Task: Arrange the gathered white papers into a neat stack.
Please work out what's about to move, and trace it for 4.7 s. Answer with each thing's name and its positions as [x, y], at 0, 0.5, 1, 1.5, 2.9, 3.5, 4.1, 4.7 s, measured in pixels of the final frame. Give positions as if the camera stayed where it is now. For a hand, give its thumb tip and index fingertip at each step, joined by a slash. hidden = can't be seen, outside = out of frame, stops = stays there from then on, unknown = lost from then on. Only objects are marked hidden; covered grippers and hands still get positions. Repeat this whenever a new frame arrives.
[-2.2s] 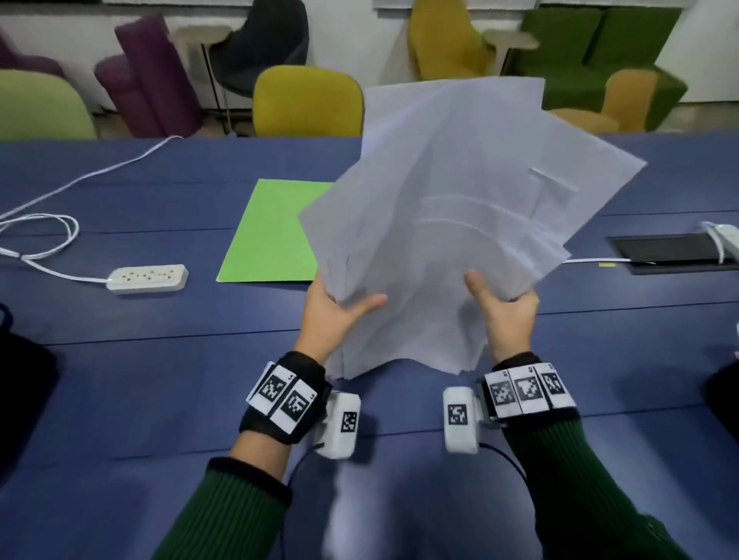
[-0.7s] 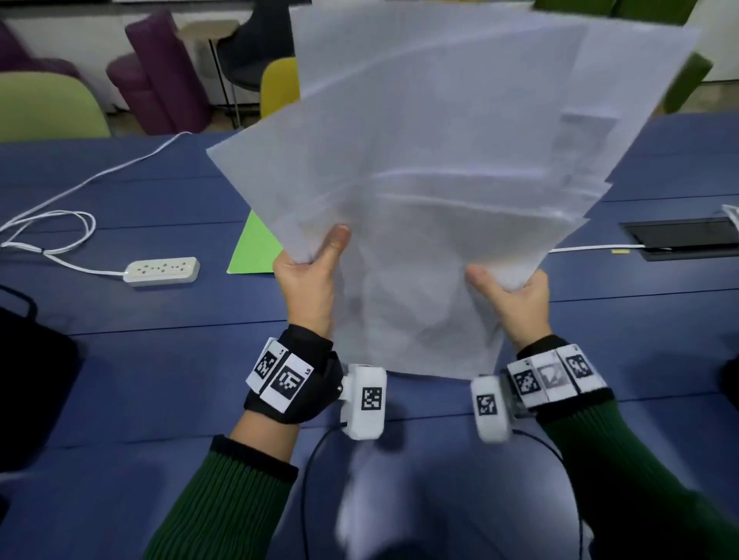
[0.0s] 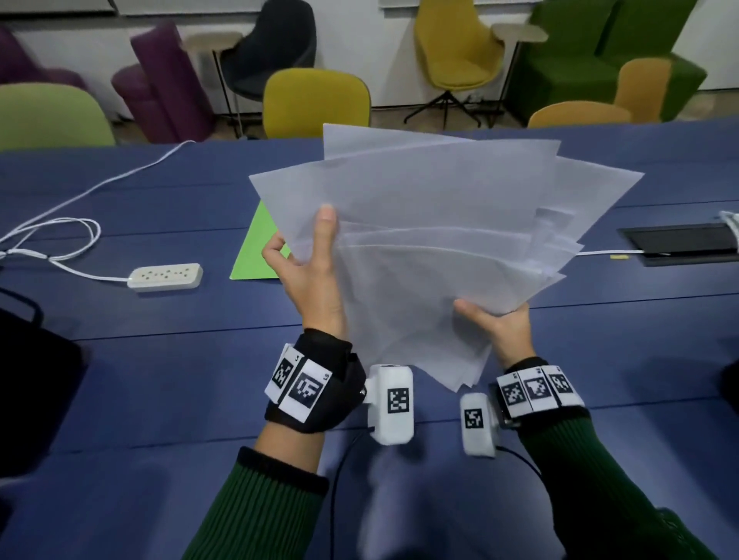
stack of white papers: [433, 245] [432, 243] [431, 246] [435, 252] [443, 258] [428, 254] [414, 260] [434, 285]
left hand: [327, 214]/[303, 232] [330, 227]/[297, 227] [311, 233]/[292, 231] [329, 208]/[317, 195] [439, 237]/[443, 219] [483, 265]/[488, 207] [470, 283]/[488, 217] [489, 218]/[501, 170]
right hand: [452, 305]/[474, 282] [448, 314]/[468, 293] [446, 316]/[465, 299] [446, 311]/[464, 298] [448, 313]/[463, 298] [450, 315]/[465, 295] [453, 315]/[464, 300] [450, 314]/[463, 305]

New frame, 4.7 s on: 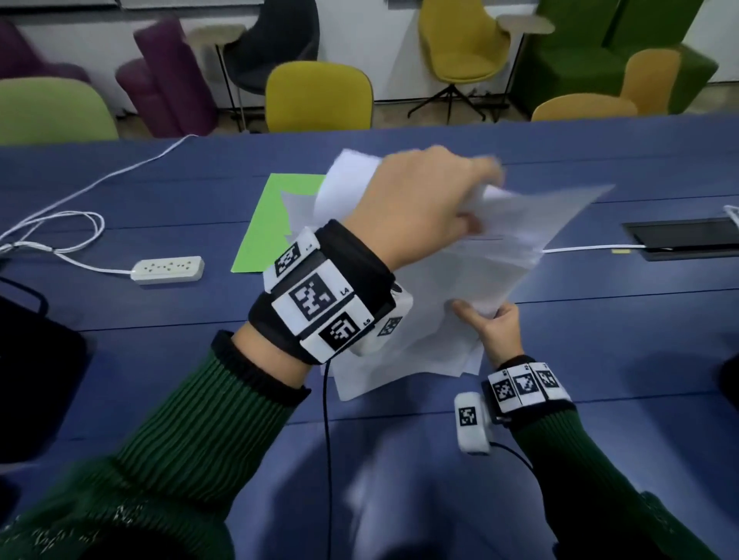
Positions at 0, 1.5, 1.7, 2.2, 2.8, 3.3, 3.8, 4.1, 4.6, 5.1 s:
stack of white papers: [430, 277] [413, 304] [409, 307] [417, 224] [402, 289] [411, 233] [409, 266] [411, 262] [413, 285] [414, 284]
left hand: [483, 210]/[495, 162] [451, 258]/[423, 137] [336, 311]/[236, 222] [340, 212]/[334, 218] [357, 271]/[342, 242] [362, 229]/[360, 226] [355, 279]/[354, 279] [359, 285]/[353, 274] [378, 287]/[359, 259] [375, 284]/[370, 262]
right hand: [446, 306]/[459, 298] [451, 299]/[456, 294] [451, 296]/[455, 303] [453, 267]/[461, 258] [476, 266]/[468, 249] [452, 238]/[453, 239] [445, 276]/[454, 283] [441, 281]/[448, 278] [510, 202]/[515, 212] [504, 208]/[515, 208]

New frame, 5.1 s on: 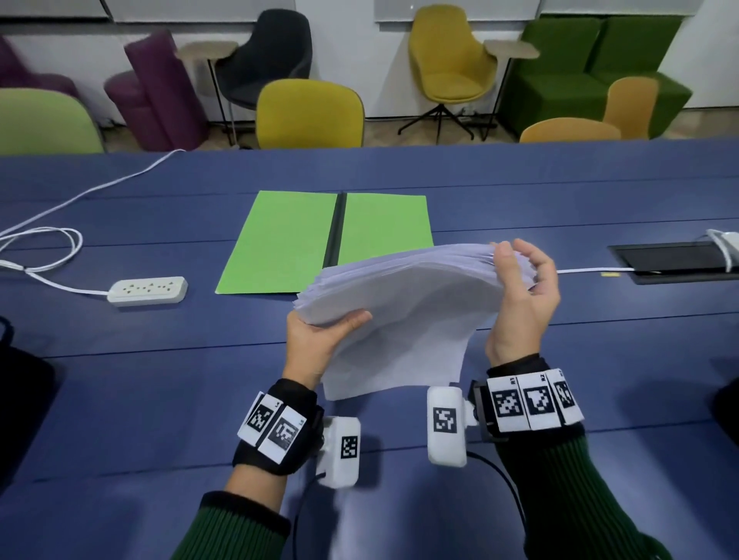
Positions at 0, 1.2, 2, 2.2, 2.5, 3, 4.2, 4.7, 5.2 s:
stack of white papers: [406, 318] [396, 346] [415, 325] [365, 311] [348, 363] [387, 303] [395, 379] [401, 330] [398, 336]
left hand: [365, 316]/[360, 294] [295, 261]/[268, 254] [360, 334]/[347, 315] [366, 296]/[347, 284] [369, 330]/[375, 320] [287, 332]/[199, 338] [362, 359]/[346, 329] [349, 300]/[338, 290] [359, 315]/[345, 292]
right hand: [500, 241]/[511, 241] [432, 342]/[442, 330] [466, 321]/[476, 314] [467, 296]/[580, 225] [387, 346]/[389, 314] [454, 321]/[456, 326] [454, 336]/[468, 326] [460, 303]/[465, 296] [448, 302]/[455, 298]

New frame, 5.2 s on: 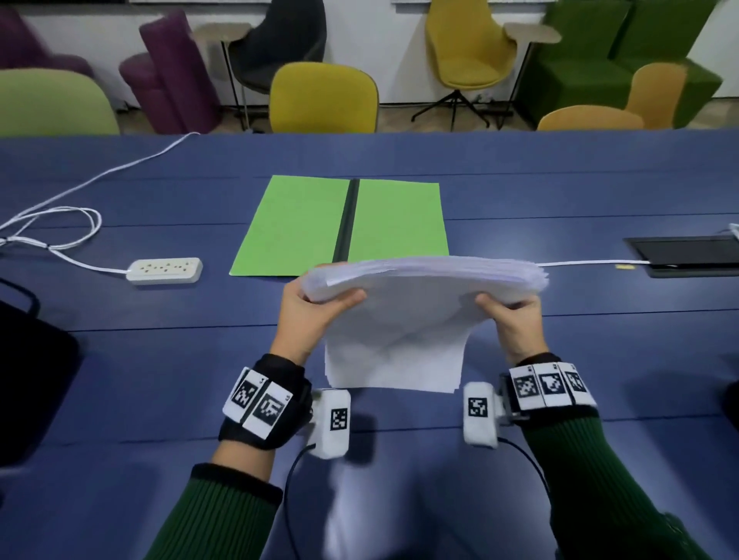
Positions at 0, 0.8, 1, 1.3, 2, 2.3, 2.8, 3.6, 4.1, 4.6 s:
stack of white papers: [410, 318] [414, 306] [416, 300] [406, 288] [408, 279] [410, 273] [412, 309] [410, 297] [402, 322] [424, 290]
left hand: [372, 296]/[359, 273] [368, 291]/[339, 250] [379, 300]/[370, 281] [373, 279]/[359, 268] [372, 271]/[357, 254] [372, 257]/[361, 243] [365, 279]/[355, 250] [365, 283]/[353, 260] [369, 281]/[353, 260] [379, 277]/[367, 265]
right hand: [460, 285]/[467, 282] [484, 292]/[479, 279] [454, 303]/[463, 291] [442, 283]/[454, 277] [439, 270]/[456, 265] [448, 258]/[465, 251] [457, 284]/[460, 284] [467, 287]/[464, 271] [443, 291]/[456, 277] [461, 280]/[470, 276]

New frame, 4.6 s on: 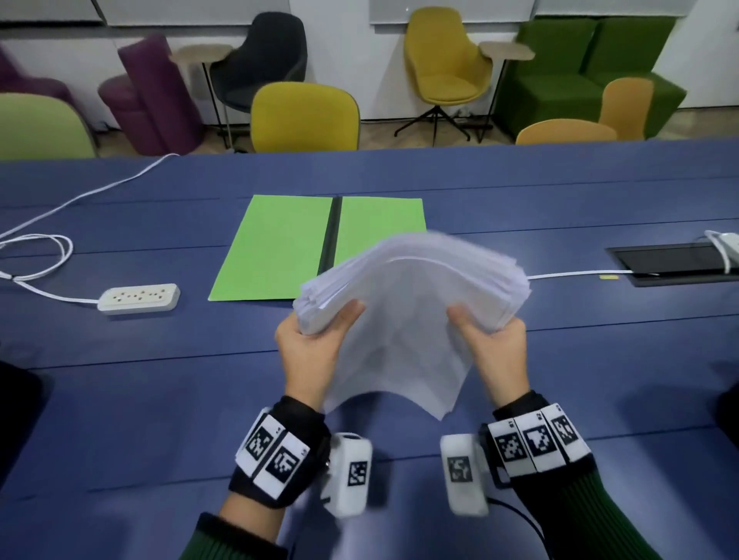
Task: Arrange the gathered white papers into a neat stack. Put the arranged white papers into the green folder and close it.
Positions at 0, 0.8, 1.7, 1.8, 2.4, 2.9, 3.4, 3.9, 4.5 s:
stack of white papers: [406, 318] [396, 301] [400, 317] [402, 320] [400, 319] [411, 387] [466, 381] [489, 344] [464, 386]
green folder with black spine: [328, 246] [328, 246] [328, 246] [328, 246] [328, 246] [328, 246] [328, 246] [332, 257] [332, 405]
left hand: [360, 305]/[345, 295] [354, 306]/[337, 297] [323, 262]/[312, 256] [334, 258]/[318, 263] [364, 310]/[344, 289] [389, 339]/[372, 345] [351, 302]/[336, 270] [336, 311]/[342, 304] outside/[338, 558]
right hand: [445, 305]/[455, 301] [430, 316]/[448, 308] [457, 320]/[453, 305] [459, 324]/[450, 313] [434, 320]/[434, 323] [450, 380]/[455, 359] [510, 383]/[511, 364] [531, 358]/[532, 341] [500, 387]/[505, 366]

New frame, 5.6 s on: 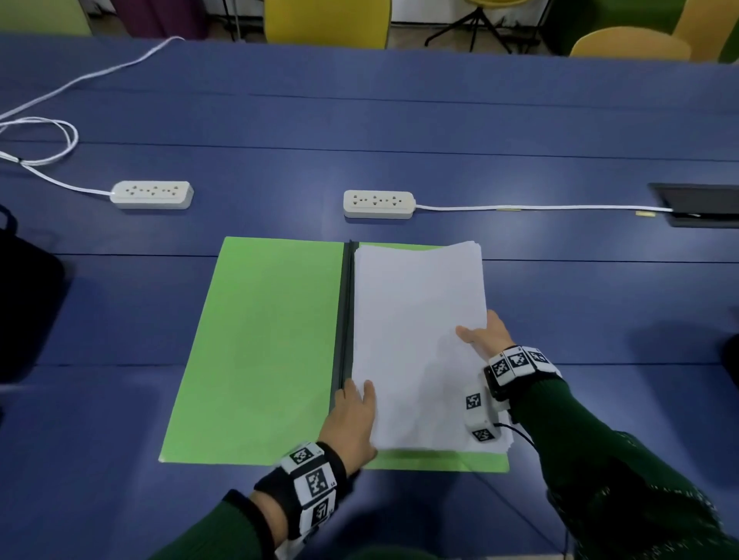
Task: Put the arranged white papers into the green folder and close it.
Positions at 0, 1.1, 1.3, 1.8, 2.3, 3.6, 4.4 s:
green folder with black spine: [344, 350] [344, 350] [344, 350] [344, 350] [333, 355] [416, 349] [352, 347]
left hand: [369, 443]/[367, 376] [346, 374]/[338, 340] [323, 382]/[315, 355] [236, 385]/[170, 366] [193, 357]/[182, 349] [379, 364]/[354, 335] [296, 366]/[264, 359]
right hand: [456, 328]/[472, 316] [480, 378]/[481, 342] [466, 388]/[477, 352] [467, 396]/[482, 351] [462, 391]/[485, 355] [496, 371]/[501, 383] [411, 373]/[418, 373]

